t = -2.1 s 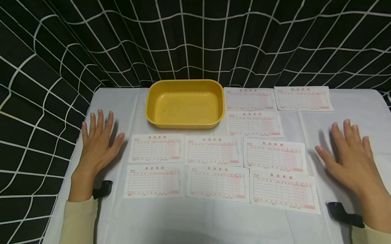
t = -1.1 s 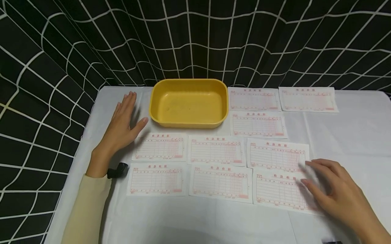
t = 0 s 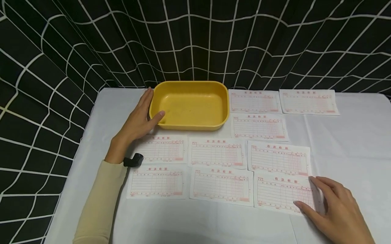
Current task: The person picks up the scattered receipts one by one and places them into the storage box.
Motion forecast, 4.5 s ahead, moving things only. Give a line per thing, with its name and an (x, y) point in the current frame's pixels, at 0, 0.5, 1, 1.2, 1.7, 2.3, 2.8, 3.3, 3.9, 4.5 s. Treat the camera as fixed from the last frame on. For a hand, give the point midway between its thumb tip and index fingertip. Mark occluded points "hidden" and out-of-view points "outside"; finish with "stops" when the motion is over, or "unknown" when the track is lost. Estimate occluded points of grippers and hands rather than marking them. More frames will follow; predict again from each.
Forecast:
white receipt with red print: (287, 192) (287, 193) (288, 194) (288, 194) (289, 194) (293, 195) (293, 192) (294, 161) (256, 125) (224, 101)
right hand: (302, 185) (308, 186) (308, 188) (308, 188) (314, 187) (317, 191) (321, 186) (324, 162) (285, 129) (253, 104)

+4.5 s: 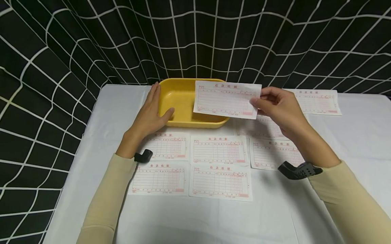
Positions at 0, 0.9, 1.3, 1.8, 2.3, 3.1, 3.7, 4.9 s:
white receipt with red print: (227, 100) (192, 100) (184, 112) stops
right hand: (256, 102) (222, 98) (221, 95) (247, 112) (265, 131) (289, 148) (295, 149) (302, 153)

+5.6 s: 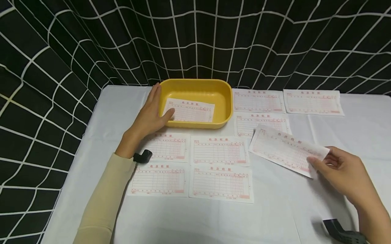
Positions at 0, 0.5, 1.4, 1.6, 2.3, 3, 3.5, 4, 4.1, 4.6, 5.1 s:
white receipt with red print: (287, 150) (289, 132) (220, 101) (211, 103) (206, 108) (197, 111) stops
right hand: (309, 153) (315, 133) (249, 99) (238, 99) (230, 100) (242, 111) (245, 127) (243, 139) (241, 141) (239, 147) (239, 148)

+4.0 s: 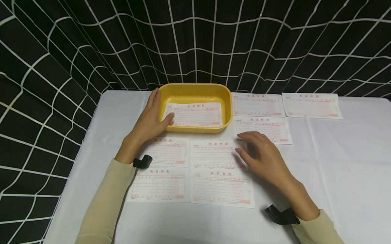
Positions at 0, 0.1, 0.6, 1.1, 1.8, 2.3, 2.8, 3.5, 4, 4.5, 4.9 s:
white receipt with red print: (218, 155) (218, 155) (218, 155) (218, 155) (218, 155) (220, 155) (229, 149) (228, 144) (222, 119) (206, 108) (194, 108)
right hand: (242, 142) (241, 144) (238, 151) (238, 151) (238, 152) (241, 151) (248, 150) (255, 139) (255, 117) (234, 106) (221, 105)

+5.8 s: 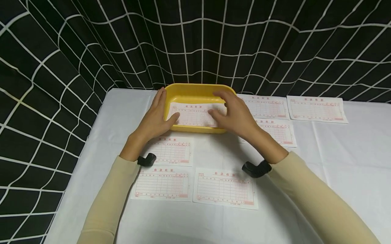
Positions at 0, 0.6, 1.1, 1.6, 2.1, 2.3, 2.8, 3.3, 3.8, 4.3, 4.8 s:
white receipt with red print: (225, 188) (225, 188) (225, 188) (225, 188) (223, 187) (224, 187) (228, 182) (228, 182) (231, 168) (231, 135) (217, 110)
right hand: (219, 104) (233, 139) (244, 169) (247, 179) (247, 181) (247, 181) (250, 185) (255, 180) (261, 162) (261, 135) (247, 109)

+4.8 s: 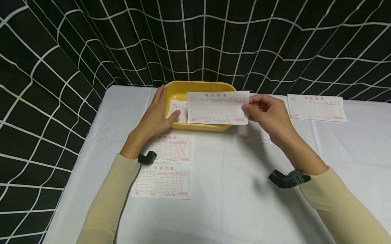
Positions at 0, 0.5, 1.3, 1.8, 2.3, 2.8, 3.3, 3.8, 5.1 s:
white receipt with red print: (218, 108) (210, 107) (201, 113) stops
white receipt with red print: (169, 149) (169, 149) (169, 149) (169, 149) (169, 149) (169, 149) (169, 149) (169, 147) (192, 146)
right hand: (248, 108) (235, 105) (245, 111) (231, 128) (207, 142) (194, 146) (192, 145) (192, 145) (223, 144)

